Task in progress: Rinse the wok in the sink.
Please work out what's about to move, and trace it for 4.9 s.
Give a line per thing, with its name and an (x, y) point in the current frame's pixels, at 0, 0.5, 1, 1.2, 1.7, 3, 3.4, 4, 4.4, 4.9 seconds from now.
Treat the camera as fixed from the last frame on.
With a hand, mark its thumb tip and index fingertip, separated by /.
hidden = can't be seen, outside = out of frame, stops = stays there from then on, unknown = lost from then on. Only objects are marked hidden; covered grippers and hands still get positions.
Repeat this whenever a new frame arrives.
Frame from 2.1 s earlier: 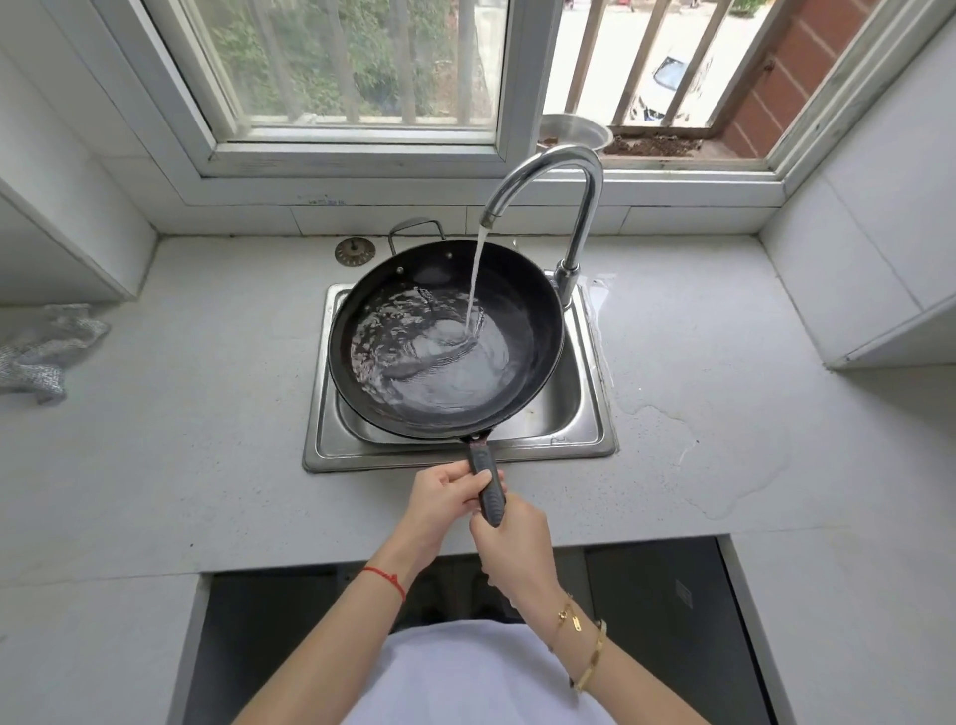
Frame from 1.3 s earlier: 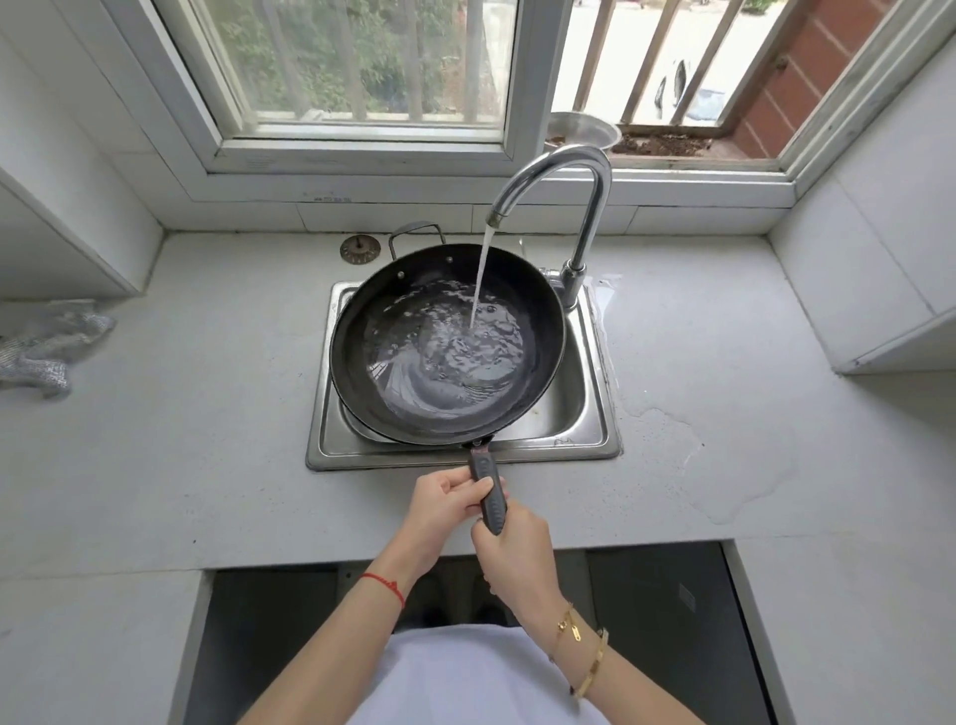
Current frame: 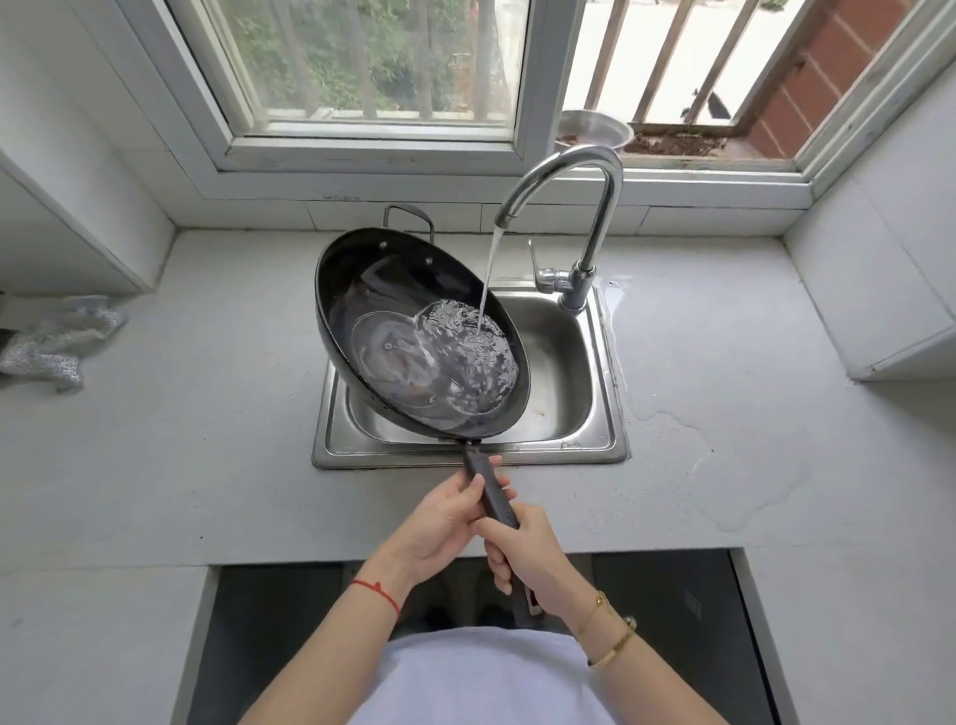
black wok with long handle: (423, 335) (424, 342) (433, 340) (437, 342) (445, 329) (445, 330) (460, 340) (482, 322) (480, 317) (469, 312)
left hand: (484, 476)/(502, 462) (483, 480)/(491, 473) (499, 485)/(502, 481) (504, 489)/(505, 488) (496, 480)/(490, 472) (501, 469)/(498, 462) (509, 472)/(499, 466) (513, 454)/(501, 447) (509, 445)/(494, 439) (502, 441)/(486, 436)
right hand: (475, 527)/(482, 541) (467, 524)/(475, 538) (494, 515)/(499, 520) (496, 529)/(492, 534) (474, 521)/(479, 533) (490, 505)/(491, 504) (487, 513)/(488, 518) (485, 492)/(487, 506) (480, 484)/(482, 497) (475, 477)/(479, 488)

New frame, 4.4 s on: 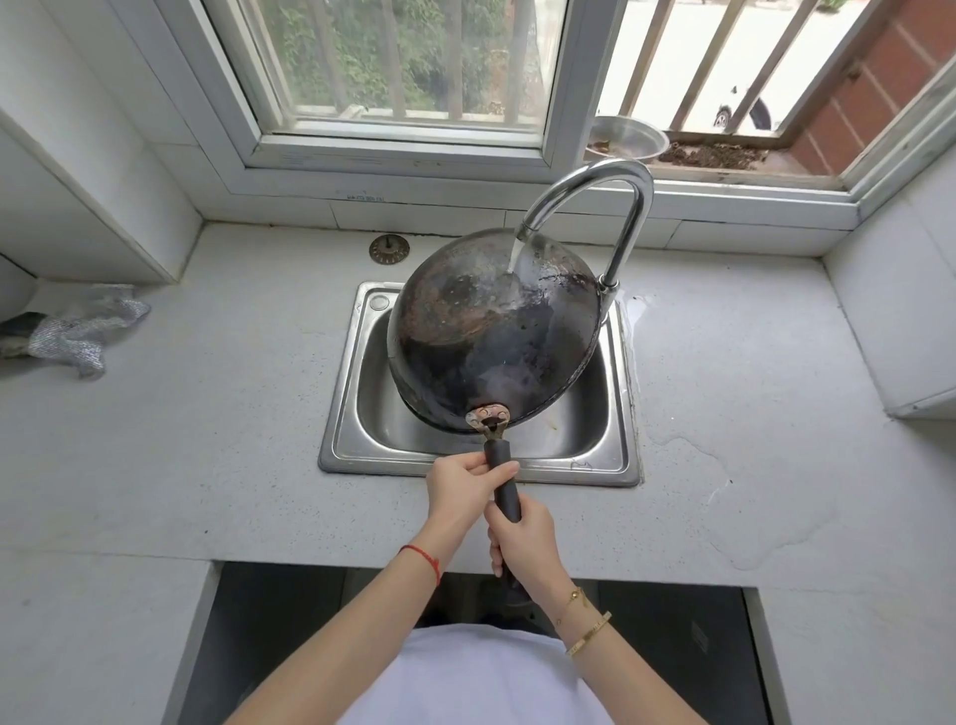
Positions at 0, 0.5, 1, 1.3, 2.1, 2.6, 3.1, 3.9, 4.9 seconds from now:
black wok with long handle: (494, 330) (484, 324) (483, 324) (482, 323) (460, 323) (478, 348) (498, 364) (468, 332) (481, 303)
left hand: (516, 464)/(501, 456) (509, 460)/(494, 452) (507, 460)/(493, 454) (506, 457)/(492, 452) (486, 462)/(477, 454) (501, 484)/(492, 477) (519, 503)/(511, 497) (498, 468)/(489, 463) (506, 438)/(496, 434)
right hand: (484, 502)/(485, 515) (480, 495)/(483, 505) (477, 493)/(481, 499) (477, 494)/(480, 502) (463, 501)/(463, 506) (475, 522)/(475, 528) (490, 542)/(490, 550) (471, 508)/(473, 518) (474, 477)/(478, 488)

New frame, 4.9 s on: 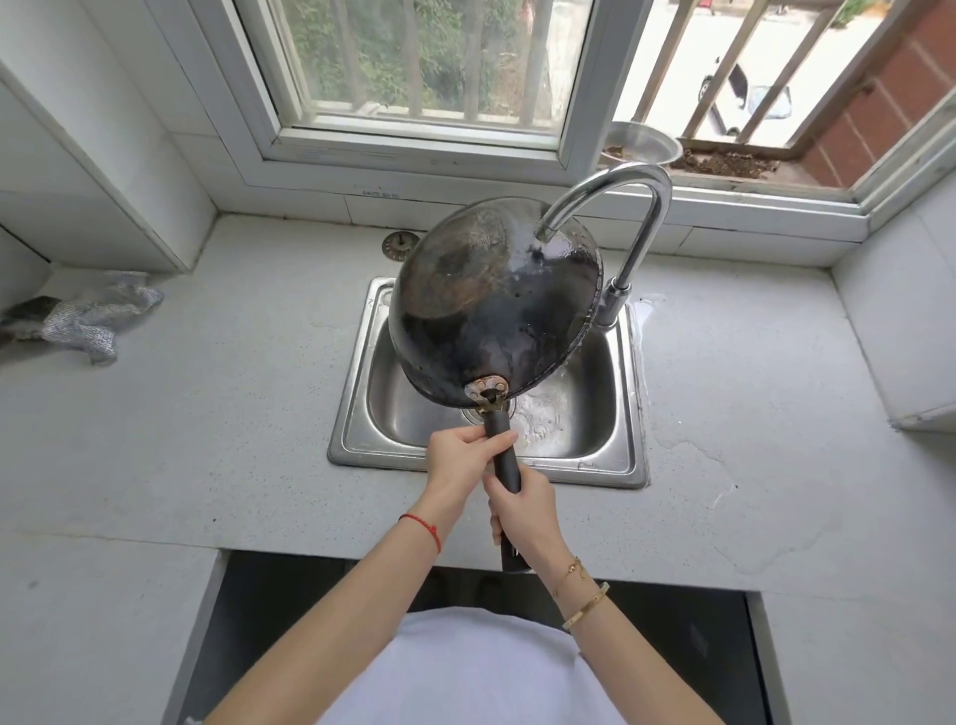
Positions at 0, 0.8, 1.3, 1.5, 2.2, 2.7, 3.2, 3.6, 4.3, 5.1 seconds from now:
black wok with long handle: (496, 302) (492, 317) (499, 340) (509, 336) (480, 324) (507, 342) (488, 322) (467, 333) (464, 337) (486, 373)
left hand: (517, 436)/(507, 432) (519, 449)/(508, 445) (530, 477)/(520, 471) (536, 474)/(525, 468) (513, 458)/(504, 455) (536, 478)/(526, 472) (517, 454)/(506, 450) (515, 475)/(509, 473) (525, 493)/(530, 489) (522, 524)/(531, 511)
right hand: (484, 474)/(488, 485) (492, 486)/(493, 495) (500, 514)/(501, 521) (506, 513)/(508, 525) (490, 498)/(490, 505) (506, 515)/(506, 523) (491, 495)/(491, 504) (492, 514)/(490, 509) (502, 525)/(515, 533) (495, 538)/(497, 549)

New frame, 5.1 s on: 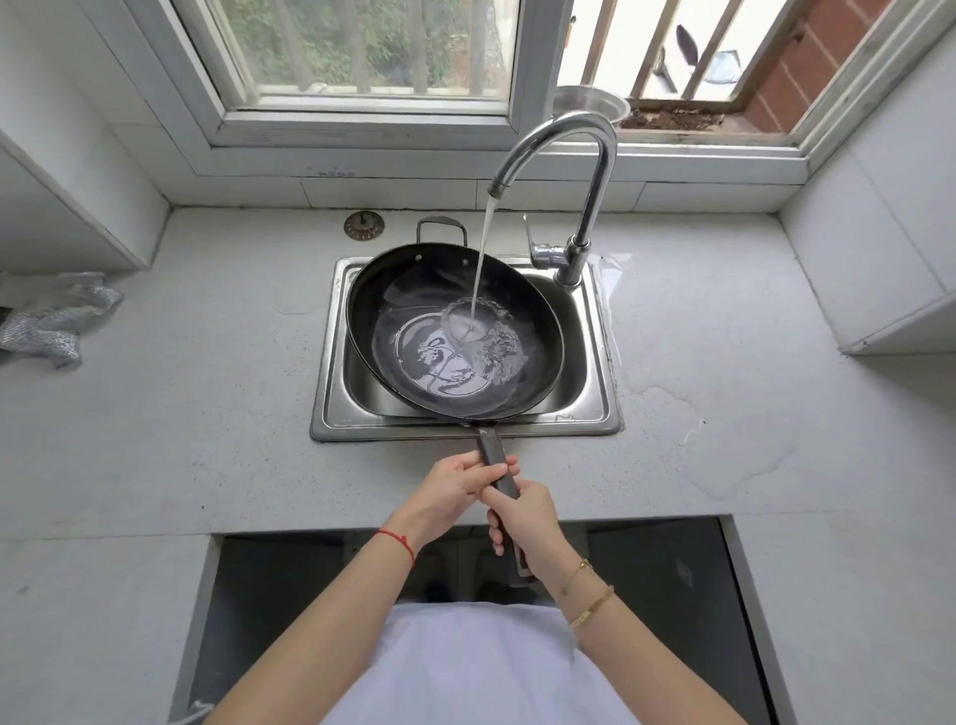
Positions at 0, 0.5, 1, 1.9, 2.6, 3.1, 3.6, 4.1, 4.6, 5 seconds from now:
left hand: (504, 471)/(512, 457) (489, 472)/(495, 458) (485, 469)/(489, 455) (484, 466)/(482, 459) (491, 465)/(482, 456) (490, 463)/(480, 455) (491, 466)/(483, 459) (483, 463)/(481, 463) (483, 468)/(483, 466) (495, 473)/(501, 468)
right hand: (480, 488)/(483, 497) (467, 488)/(467, 502) (466, 480)/(465, 496) (503, 431)/(508, 422) (518, 248)/(519, 211) (520, 259)/(525, 211) (535, 275)/(542, 250) (482, 483)/(499, 466) (460, 486)/(456, 500) (480, 494)/(477, 512)

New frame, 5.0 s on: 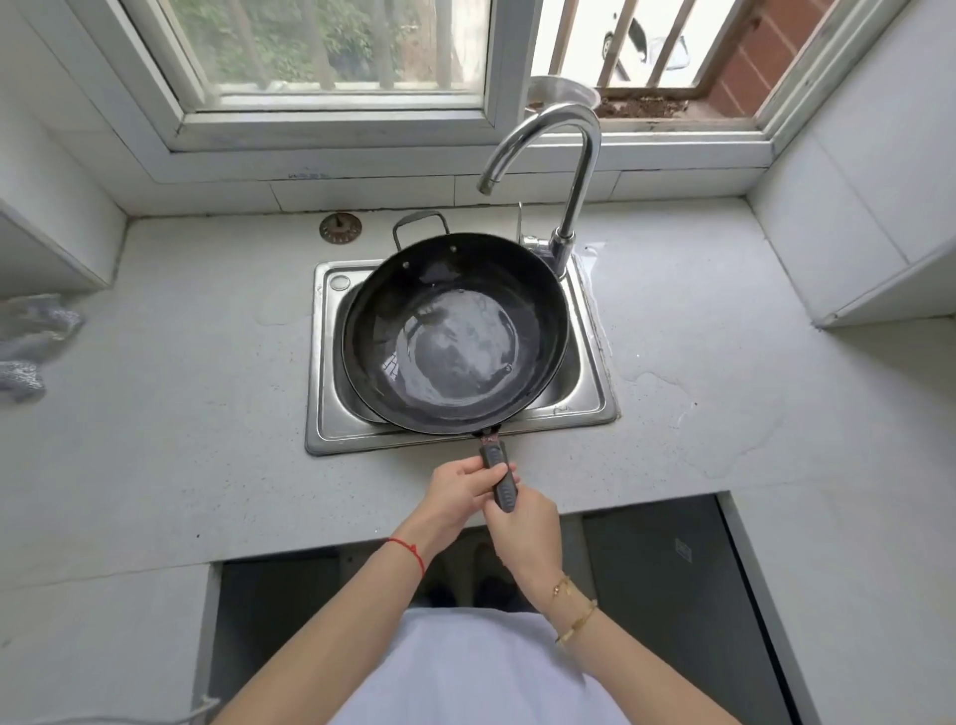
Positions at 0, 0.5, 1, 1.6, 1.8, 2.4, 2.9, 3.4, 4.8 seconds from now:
black wok with long handle: (456, 333) (449, 304) (462, 324) (421, 301) (416, 292) (402, 286) (405, 290) (404, 302) (416, 274)
left hand: (504, 472)/(509, 467) (516, 467)/(512, 457) (512, 457)/(520, 453) (495, 448)/(502, 440) (489, 440)/(499, 429) (471, 429)/(478, 429) (467, 431)/(478, 421) (471, 439)/(479, 434) (480, 436)/(467, 428)
right hand: (490, 494)/(490, 513) (500, 493)/(499, 511) (496, 487)/(497, 504) (482, 485)/(486, 503) (473, 485)/(481, 504) (450, 480)/(465, 491) (447, 478)/(467, 488) (453, 481)/(464, 495) (455, 478)/(460, 495)

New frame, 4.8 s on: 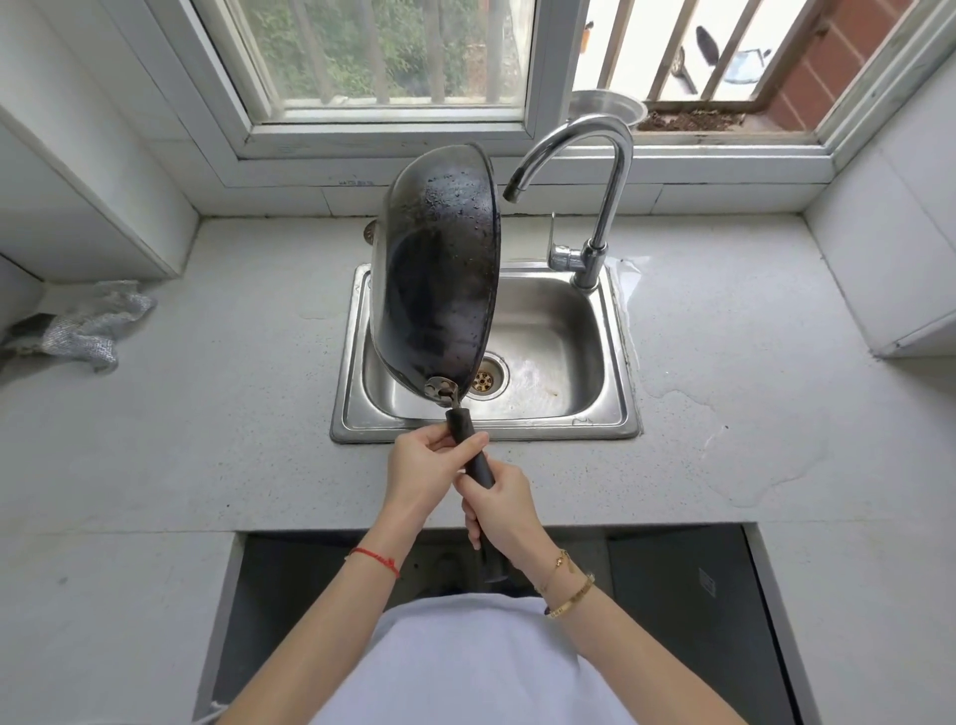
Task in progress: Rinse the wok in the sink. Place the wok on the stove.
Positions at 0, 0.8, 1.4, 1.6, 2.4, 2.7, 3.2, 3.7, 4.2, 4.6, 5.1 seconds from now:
black wok with long handle: (436, 275) (432, 280) (405, 283) (392, 306) (359, 343) (339, 377) (412, 480) outside outside hidden hidden
left hand: (486, 436)/(474, 427) (490, 445)/(475, 433) (502, 446)/(498, 430) (515, 454)/(504, 435) (463, 482)/(467, 461) (433, 544)/(441, 512) outside/(469, 684) outside outside outside unknown
right hand: (459, 474)/(462, 491) (462, 487)/(467, 502) (483, 480)/(491, 487) (494, 484)/(506, 484) (450, 529)/(456, 531) (411, 592)/(410, 590) outside outside outside outside unknown

